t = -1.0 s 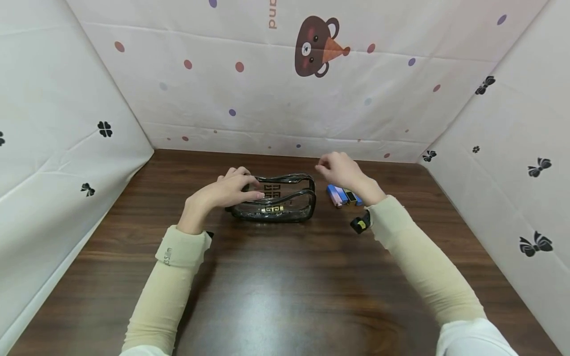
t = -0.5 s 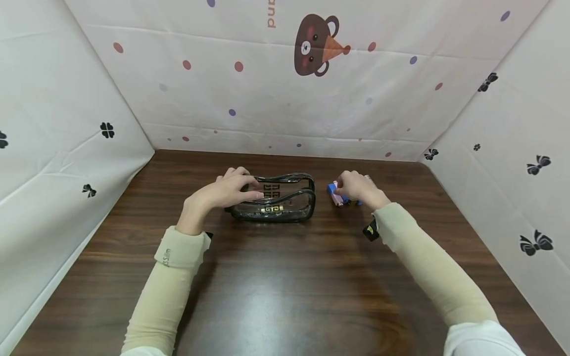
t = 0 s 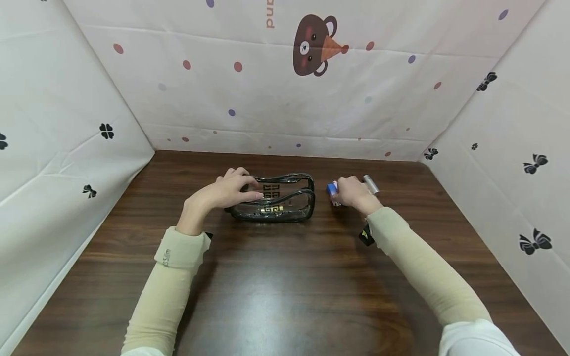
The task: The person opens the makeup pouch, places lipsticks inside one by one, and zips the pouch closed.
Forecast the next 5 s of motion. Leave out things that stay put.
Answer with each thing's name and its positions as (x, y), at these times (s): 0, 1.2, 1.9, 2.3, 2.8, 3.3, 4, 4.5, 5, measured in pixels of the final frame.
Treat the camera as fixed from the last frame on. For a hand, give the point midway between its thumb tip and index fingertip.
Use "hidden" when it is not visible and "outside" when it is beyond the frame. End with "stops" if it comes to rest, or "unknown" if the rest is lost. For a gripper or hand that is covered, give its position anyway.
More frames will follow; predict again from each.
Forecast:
blue and pink gradient lipstick: (335, 194) (333, 187) (332, 184) (330, 179) (326, 175) (313, 173) (296, 178) (292, 183) (290, 189)
right hand: (338, 196) (341, 195) (339, 191) (337, 187) (333, 182) (320, 180) (302, 183) (299, 184) (297, 183)

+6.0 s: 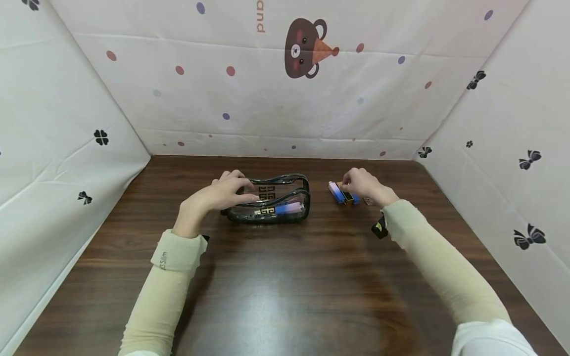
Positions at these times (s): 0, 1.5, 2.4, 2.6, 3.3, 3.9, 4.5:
blue and pink gradient lipstick: (337, 193) (334, 190) (330, 191) (331, 187) (326, 174) (316, 170) (306, 168)
right hand: (344, 188) (338, 195) (338, 197) (338, 191) (334, 179) (326, 175) (315, 173)

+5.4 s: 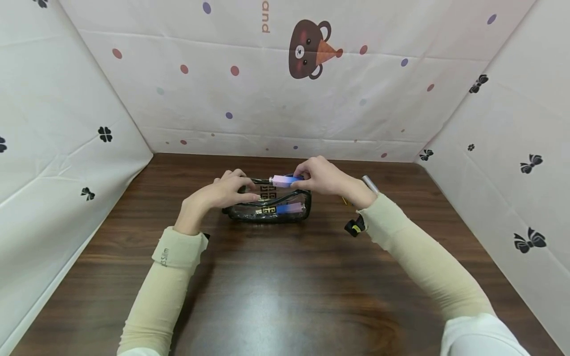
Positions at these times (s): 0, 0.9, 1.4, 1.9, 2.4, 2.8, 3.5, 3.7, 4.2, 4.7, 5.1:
blue and pink gradient lipstick: (286, 182) (277, 198) (282, 206) stops
black and gold lipstick: (346, 196) (346, 196) (346, 196) (346, 196) (344, 191) (343, 190) (339, 188) (339, 188) (335, 181) (332, 178) (328, 176)
right hand: (293, 184) (280, 187) (312, 173) (346, 190) (348, 190) (347, 194) (346, 197) (345, 196) (342, 190) (340, 188) (336, 185)

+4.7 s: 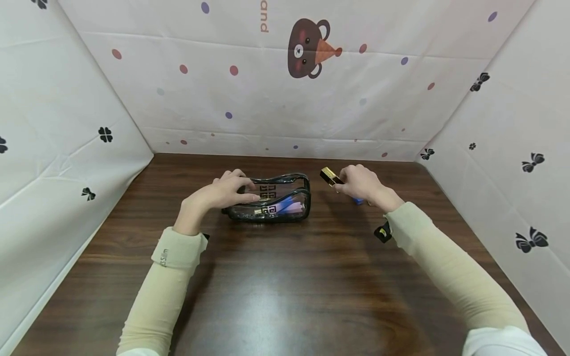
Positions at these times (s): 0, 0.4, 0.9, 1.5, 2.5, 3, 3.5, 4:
black and gold lipstick: (331, 178) (327, 176) (324, 172) (311, 169) (276, 184) (252, 211) stops
right hand: (339, 188) (336, 185) (332, 182) (320, 178) (284, 186) (300, 174) (347, 184) (361, 196)

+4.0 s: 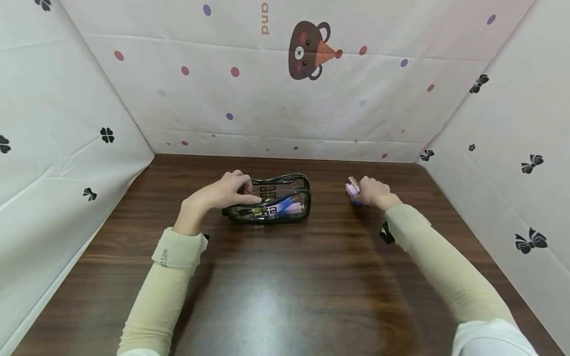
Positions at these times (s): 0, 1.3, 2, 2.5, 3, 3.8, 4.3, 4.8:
blue and pink gradient lipstick: (354, 193) (346, 182) (339, 172) (330, 168) (307, 172) (280, 196) stops
right hand: (361, 197) (355, 192) (349, 181) (339, 178) (317, 179) (304, 177) (351, 181) (363, 193)

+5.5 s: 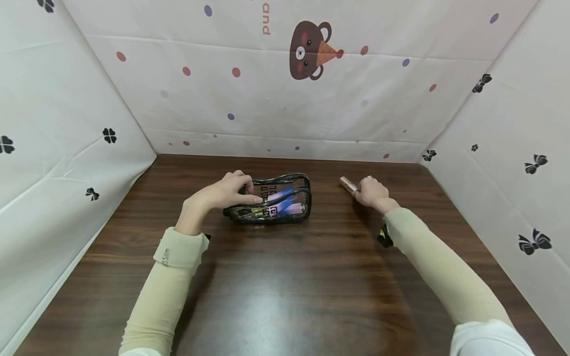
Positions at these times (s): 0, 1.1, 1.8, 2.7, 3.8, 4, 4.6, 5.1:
rose-gold metallic lip gloss tube: (351, 187) (343, 176) (338, 170) (323, 167) (291, 178) (288, 179) (282, 183) (281, 206)
right hand: (360, 195) (350, 184) (346, 179) (332, 176) (301, 182) (299, 183) (291, 183) (309, 174)

